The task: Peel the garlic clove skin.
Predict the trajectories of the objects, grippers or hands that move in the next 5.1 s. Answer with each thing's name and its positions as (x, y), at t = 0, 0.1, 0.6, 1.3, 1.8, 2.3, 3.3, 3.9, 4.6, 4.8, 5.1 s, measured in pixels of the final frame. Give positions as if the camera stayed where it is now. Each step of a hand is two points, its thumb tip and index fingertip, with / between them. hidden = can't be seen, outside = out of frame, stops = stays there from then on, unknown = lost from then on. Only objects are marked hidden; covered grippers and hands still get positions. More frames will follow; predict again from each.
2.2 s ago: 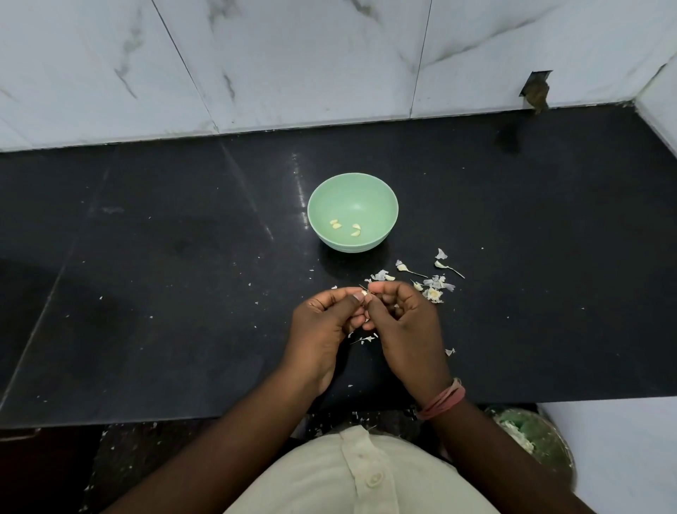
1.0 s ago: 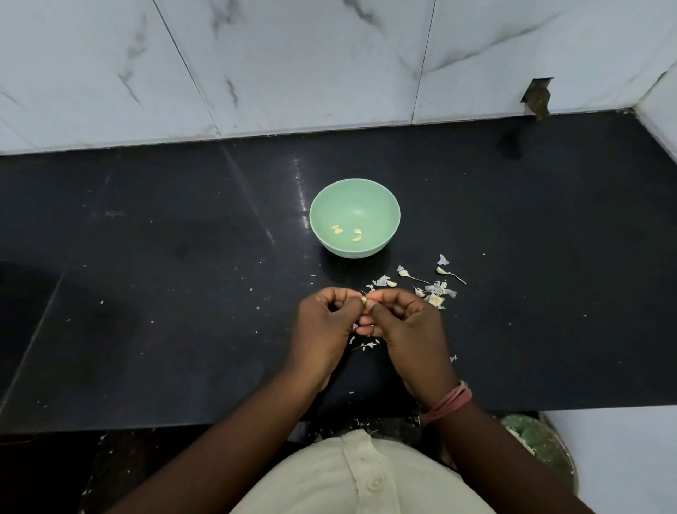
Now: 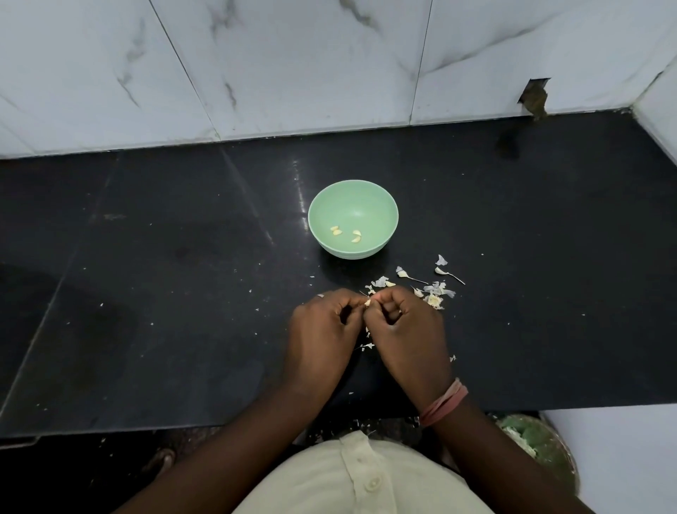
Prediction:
left hand: (361, 307)/(369, 300) (361, 310)/(371, 302) (354, 308)/(367, 300) (364, 303)/(373, 296) (359, 313)/(362, 307) (365, 309)/(371, 306) (359, 301)/(365, 295) (355, 308)/(360, 299) (357, 296)/(369, 302) (355, 297)/(370, 307) (362, 297)/(373, 316)
right hand: (372, 309)/(370, 310) (375, 310)/(375, 314) (373, 309)/(369, 314) (388, 304)/(381, 308) (371, 314)/(364, 309) (372, 312)/(370, 312) (376, 297)/(368, 298) (370, 305)/(361, 295) (380, 311)/(372, 312) (374, 310)/(370, 317) (379, 308)/(374, 322)

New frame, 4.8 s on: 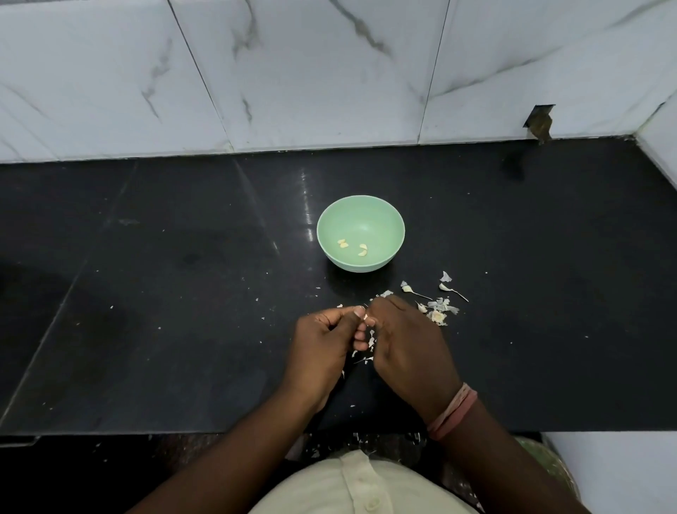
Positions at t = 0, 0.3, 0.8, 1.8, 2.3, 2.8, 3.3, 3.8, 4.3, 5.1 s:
small garlic clove: (365, 316) (374, 313) (377, 323) (358, 311) (357, 313) (360, 312) (380, 318) (377, 319) (371, 320) (381, 319)
left hand: (360, 310)/(375, 321) (367, 310)/(377, 330) (370, 316)/(380, 325) (353, 317)/(358, 311) (352, 316)/(360, 314) (357, 316)/(366, 310) (366, 324)/(376, 322) (372, 323)/(376, 317) (368, 320)/(371, 316) (378, 321)/(380, 316)
right hand: (379, 324)/(375, 330) (383, 322)/(378, 336) (384, 337)/(382, 335) (360, 319)/(359, 320) (359, 321)/(361, 331) (370, 311)/(366, 320) (385, 328)/(378, 317) (380, 328)/(375, 316) (380, 322)/(373, 325) (383, 321)/(383, 332)

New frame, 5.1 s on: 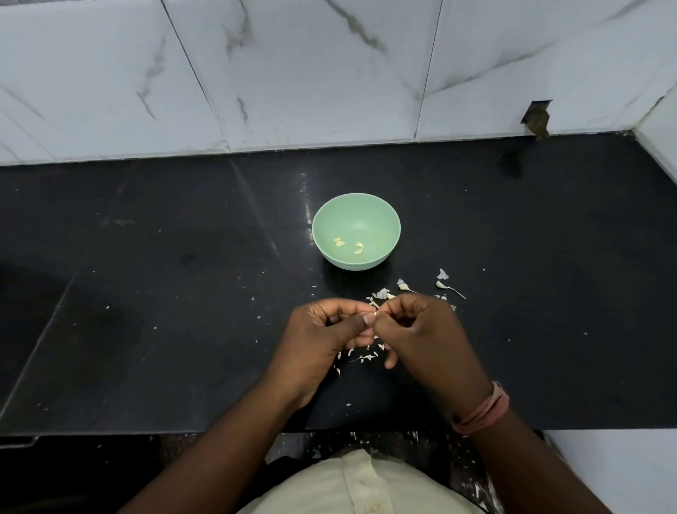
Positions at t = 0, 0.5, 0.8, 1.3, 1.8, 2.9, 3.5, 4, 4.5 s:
small garlic clove: (376, 316) (373, 316) (374, 313) (371, 310) (368, 312) (363, 312) (361, 306) (361, 308) (359, 313)
left hand: (372, 318)/(374, 313) (365, 316)/(376, 312) (372, 317)/(375, 311) (364, 314)/(373, 305) (364, 318)/(373, 306) (357, 317)/(361, 311) (357, 313)/(359, 306) (356, 314)/(359, 308) (355, 318)/(361, 304)
right hand: (377, 318)/(377, 329) (381, 322)/(373, 326) (376, 318)/(371, 321) (381, 315)/(373, 319) (386, 314)/(378, 319) (370, 309)/(363, 315) (361, 308)/(356, 311) (362, 313)/(361, 319) (364, 311)/(356, 319)

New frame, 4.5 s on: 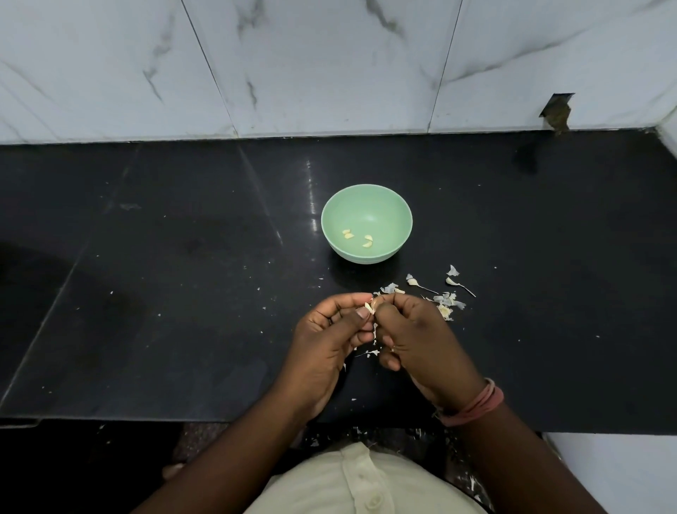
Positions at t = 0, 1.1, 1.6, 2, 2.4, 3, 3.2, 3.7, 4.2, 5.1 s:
right hand: (374, 307)/(366, 315) (381, 307)/(373, 297) (373, 317)/(373, 319) (375, 319)/(377, 325) (378, 311)/(369, 322) (372, 308)/(369, 301) (374, 310)/(369, 309) (373, 316)/(368, 320) (399, 337)/(371, 300) (368, 318)/(362, 311)

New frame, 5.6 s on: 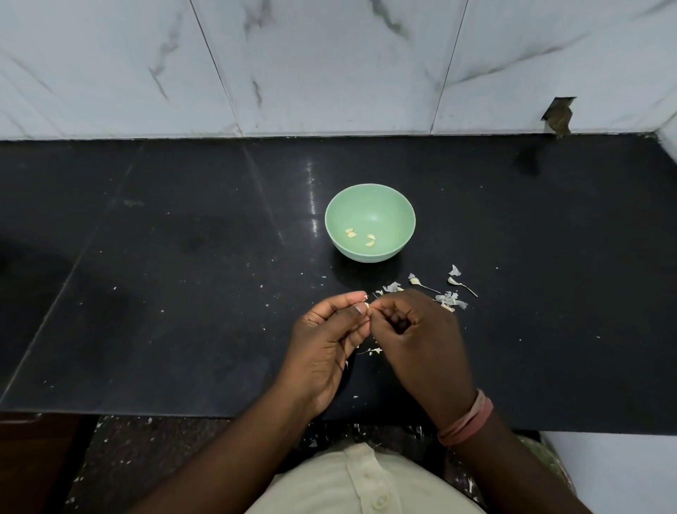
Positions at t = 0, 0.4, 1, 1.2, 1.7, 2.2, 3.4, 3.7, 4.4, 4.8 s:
small garlic clove: (367, 307) (368, 310) (375, 315) (376, 312) (367, 291) (361, 240) (366, 239) stops
left hand: (364, 311)/(365, 297) (366, 313)/(365, 301) (370, 318)/(375, 303) (369, 311)/(378, 300) (369, 289)/(370, 277) (362, 239)/(355, 231) (380, 304)/(391, 296) (383, 307)/(393, 299) (381, 315)/(391, 307) (385, 319)/(394, 312)
right hand: (377, 315)/(375, 319) (373, 319)/(378, 325) (383, 320)/(381, 330) (384, 316)/(377, 322) (393, 310)/(388, 320) (387, 275)/(394, 293) (426, 298)/(428, 308) (435, 312)/(430, 318) (434, 302)/(430, 302) (411, 317)/(415, 327)

